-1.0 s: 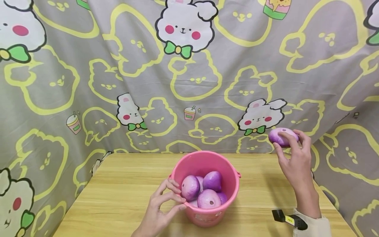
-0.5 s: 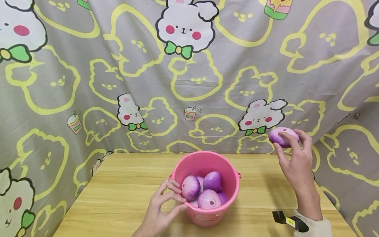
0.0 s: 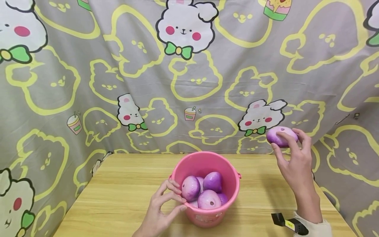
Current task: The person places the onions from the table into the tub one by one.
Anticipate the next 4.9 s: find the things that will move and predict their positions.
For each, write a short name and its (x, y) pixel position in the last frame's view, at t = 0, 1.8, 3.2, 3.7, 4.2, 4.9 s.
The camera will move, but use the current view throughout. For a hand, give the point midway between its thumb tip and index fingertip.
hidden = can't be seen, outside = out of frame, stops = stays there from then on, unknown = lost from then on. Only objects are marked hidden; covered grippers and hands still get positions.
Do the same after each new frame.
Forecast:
purple onion: (281, 136) (266, 138) (247, 142) (241, 145) (233, 148) (224, 153)
right hand: (278, 141) (264, 144) (244, 149) (239, 152) (231, 156) (224, 161)

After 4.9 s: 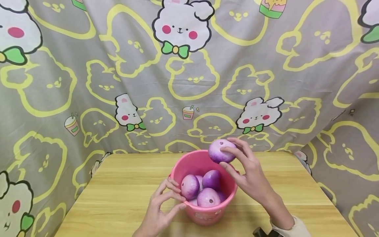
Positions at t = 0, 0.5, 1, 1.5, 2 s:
purple onion: (222, 151) (218, 153) (212, 156) (207, 157) (198, 167)
right hand: (222, 160) (217, 161) (211, 162) (205, 162) unknown

